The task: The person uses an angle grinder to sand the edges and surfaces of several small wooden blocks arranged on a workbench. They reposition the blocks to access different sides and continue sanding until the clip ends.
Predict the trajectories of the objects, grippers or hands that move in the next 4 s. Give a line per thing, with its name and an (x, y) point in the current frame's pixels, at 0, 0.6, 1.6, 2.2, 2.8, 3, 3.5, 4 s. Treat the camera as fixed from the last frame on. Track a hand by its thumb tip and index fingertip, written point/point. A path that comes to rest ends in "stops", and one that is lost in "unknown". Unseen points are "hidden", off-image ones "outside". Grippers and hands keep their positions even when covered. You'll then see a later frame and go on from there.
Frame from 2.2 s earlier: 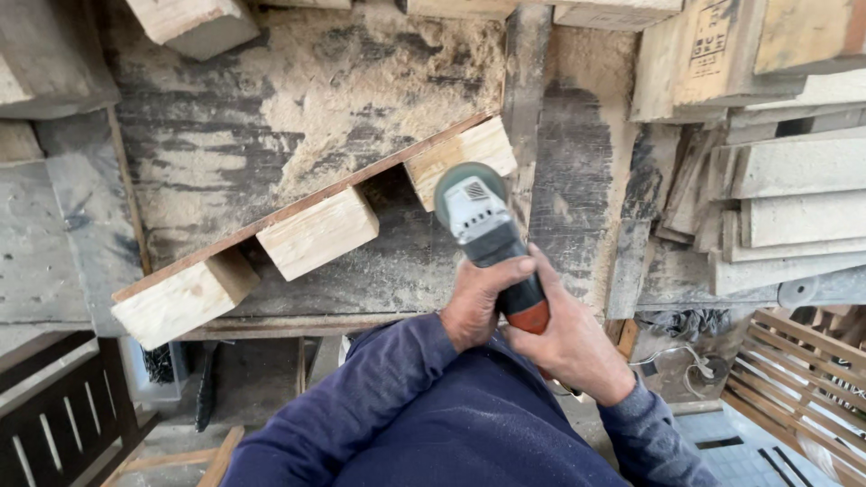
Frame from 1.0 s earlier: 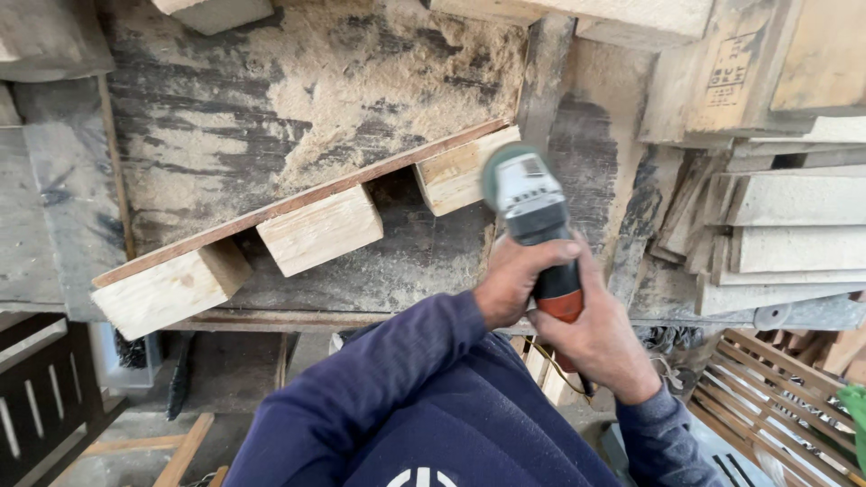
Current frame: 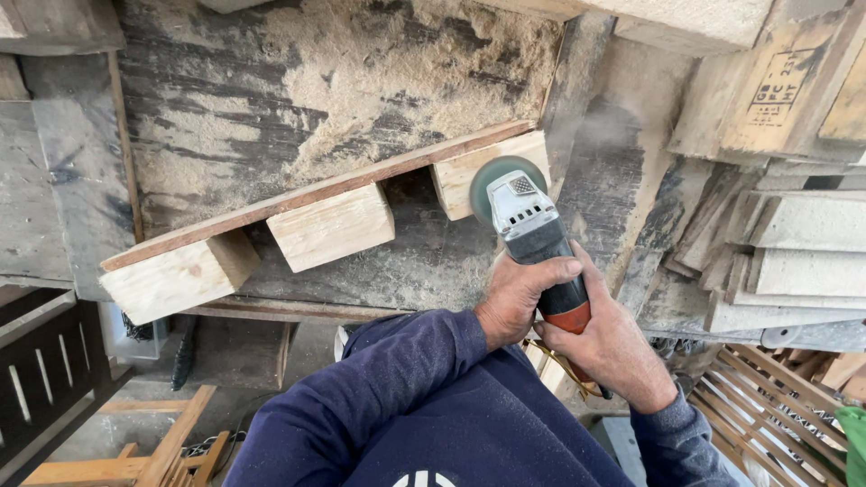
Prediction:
angle grinder with orange handle: (539, 248) (579, 245) (538, 251) (517, 258) (527, 264) (532, 237) (538, 258) (519, 258)
left hand: (571, 266)/(566, 247) (616, 260)/(612, 248) (573, 266)/(567, 253) (548, 277)/(541, 260) (561, 279)/(555, 263) (567, 259)/(561, 246) (570, 278)/(562, 261) (555, 259)/(552, 246)
right hand: (545, 329)/(578, 238) (565, 323)/(611, 256) (537, 330)/(579, 256) (516, 337)/(545, 262) (520, 339)/(554, 257) (529, 319)/(564, 250) (531, 336)/(567, 259) (518, 331)/(554, 246)

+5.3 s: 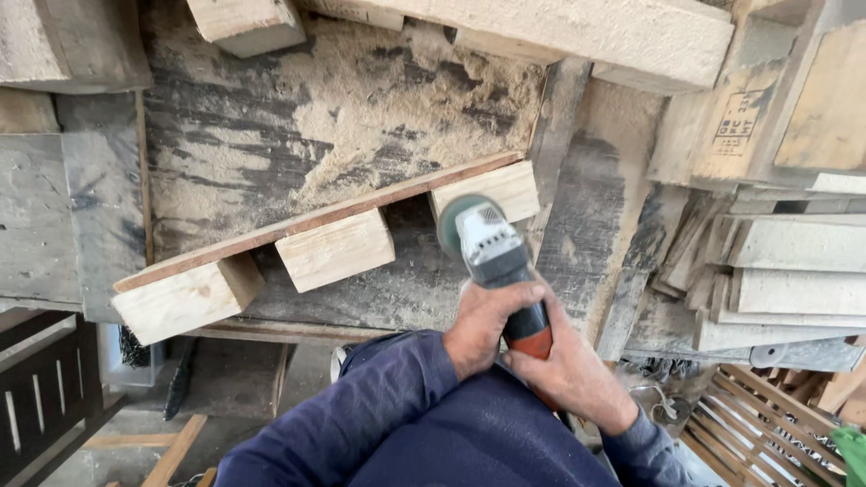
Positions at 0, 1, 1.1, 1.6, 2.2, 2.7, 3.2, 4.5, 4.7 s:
angle grinder with orange handle: (505, 276) (486, 272) (487, 293) (505, 284) (502, 304) (564, 289) (541, 304) (509, 348) (501, 357)
wooden slat with three attached blocks: (336, 248) (336, 248) (336, 248) (336, 248) (336, 248) (336, 248) (336, 248) (305, 239) (311, 224)
left hand: (535, 289)/(532, 277) (521, 296)/(517, 281) (518, 299)/(512, 283) (535, 311)/(535, 300) (531, 320)/(529, 302) (594, 307)/(589, 289) (570, 327)/(566, 302) (354, 275)/(319, 191) (336, 244)/(330, 171)
right hand: (507, 354)/(538, 275) (500, 365)/(518, 294) (496, 367)/(520, 283) (508, 372)/(538, 295) (506, 383)/(533, 291) (555, 357)/(598, 288) (527, 373)/(557, 319) (487, 368)/(500, 334) (476, 381)/(480, 348)

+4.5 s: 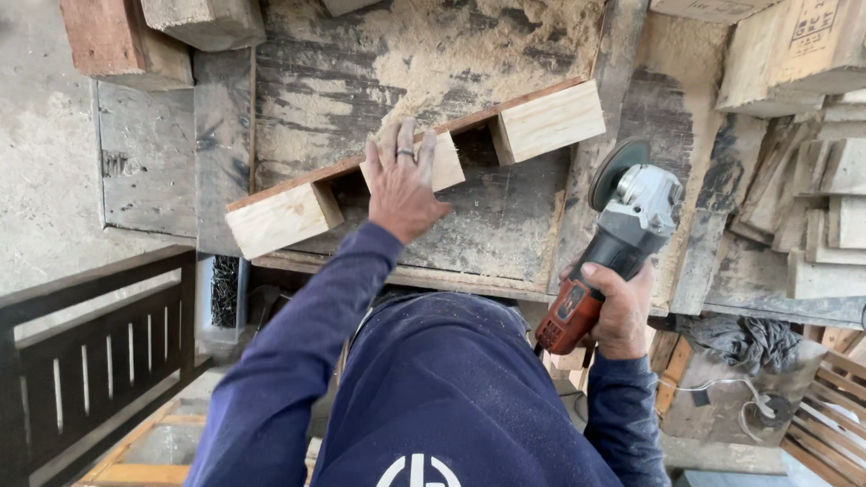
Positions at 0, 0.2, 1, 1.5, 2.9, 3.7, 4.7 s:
angle grinder with orange handle: (613, 252) (606, 257) (609, 249) (603, 245) (587, 273) (538, 270) (330, 298)
wooden slat with three attached blocks: (414, 165) (416, 160) (358, 159) (384, 156) (414, 134) (416, 171) (416, 171)
left hand: (450, 211)/(427, 126) (434, 186)/(434, 117) (381, 146)/(291, 182) (407, 196)/(370, 118) (427, 170)/(414, 99) (501, 320)/(492, 296) (348, 295)/(353, 277)
right hand: (592, 269)/(601, 245) (581, 278)/(582, 256) (592, 270)/(588, 242) (581, 265)/(581, 245) (559, 291)/(566, 265) (516, 301)/(538, 256) (358, 339)/(346, 265)

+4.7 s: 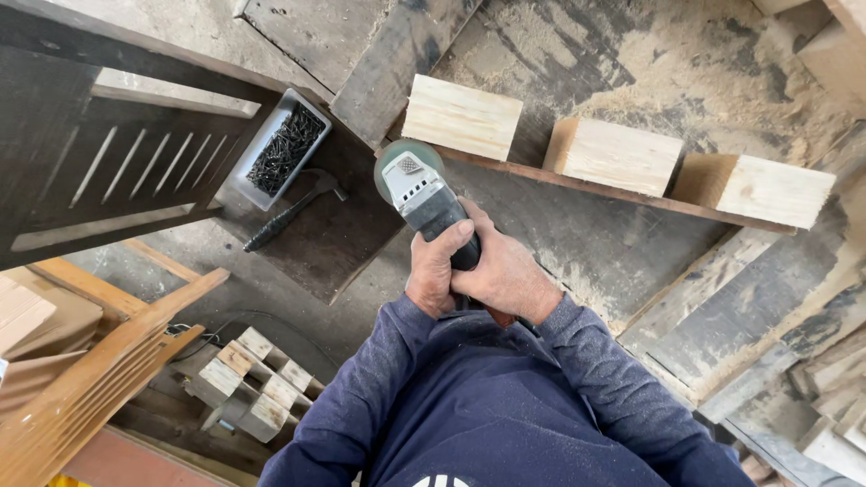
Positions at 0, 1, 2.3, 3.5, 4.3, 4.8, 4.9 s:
angle grinder with orange handle: (438, 219) (513, 241) (588, 264) (656, 284) (686, 294) (729, 308) (733, 309)
left hand: (465, 228)/(467, 213) (542, 252)/(535, 238) (619, 283)/(610, 265) (685, 308)/(677, 293) (716, 322)/(706, 307) (760, 332)/(749, 318) (765, 336)/(755, 321)
right hand: (450, 275)/(468, 197) (512, 292)/(530, 222) (582, 315)/(607, 253) (639, 327)/(676, 278) (669, 339)/(706, 288) (711, 347)/(748, 302) (716, 351)/(751, 306)

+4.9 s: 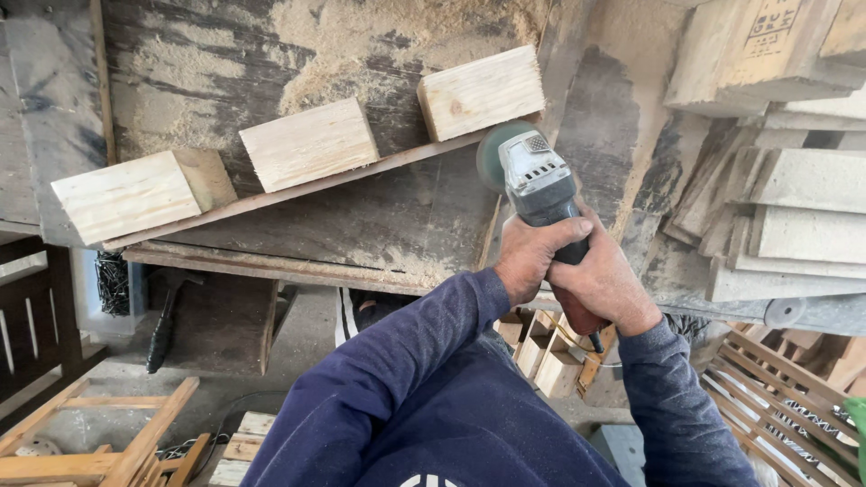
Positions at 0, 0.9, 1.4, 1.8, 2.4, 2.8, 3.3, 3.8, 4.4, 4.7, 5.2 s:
angle grinder with orange handle: (549, 212) (626, 237) (611, 230) (570, 216) (517, 233) (527, 260) (555, 374) (580, 435) (605, 411) (601, 405) (557, 393)
wooden slat with three attached blocks: (310, 147) (310, 147) (310, 147) (310, 147) (314, 123) (329, 171) (420, 161) (501, 141) (501, 141) (501, 141) (525, 145)
left hand: (582, 226)/(577, 211) (661, 250)/(651, 227) (544, 339)/(542, 285) (452, 293)/(447, 223) (328, 164)/(321, 87) (328, 210)/(316, 104) (385, 207)/(457, 126) (459, 271)/(505, 210) (508, 427)/(512, 381) (525, 380)/(534, 332) (512, 240)/(572, 236)
right hand: (546, 265)/(571, 196) (607, 271)/(623, 239) (611, 252)/(571, 242) (564, 239)/(533, 224) (496, 255)/(467, 236) (496, 286)/(468, 258) (531, 396)/(516, 361) (561, 455)/(546, 423) (611, 429)/(613, 399) (602, 407)/(598, 383) (559, 397)/(545, 373)

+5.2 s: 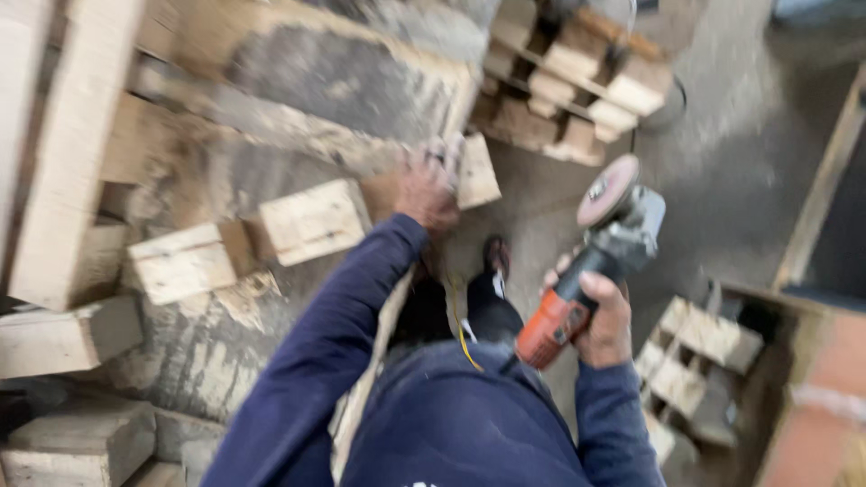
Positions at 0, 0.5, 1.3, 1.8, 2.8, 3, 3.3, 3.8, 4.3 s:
angle grinder with orange handle: (590, 271) (596, 222) (560, 229) (525, 257) (519, 256) (519, 255) (521, 244) (519, 236) (518, 252)
wooden slat with three attached blocks: (315, 222) (337, 194) (337, 194) (322, 191) (315, 196) stops
left hand: (450, 190)/(458, 132) (498, 271)/(497, 194) (530, 288)/(526, 248) (456, 134)/(438, 156) (446, 135)/(432, 155) stops
right hand: (586, 281)/(569, 263) (593, 228)/(577, 218) (554, 226)/(542, 223) (519, 267)/(515, 247) (509, 265)/(510, 250) (511, 263)/(509, 245) (513, 251)/(507, 237) (510, 246)/(508, 234) (512, 262)/(508, 247)

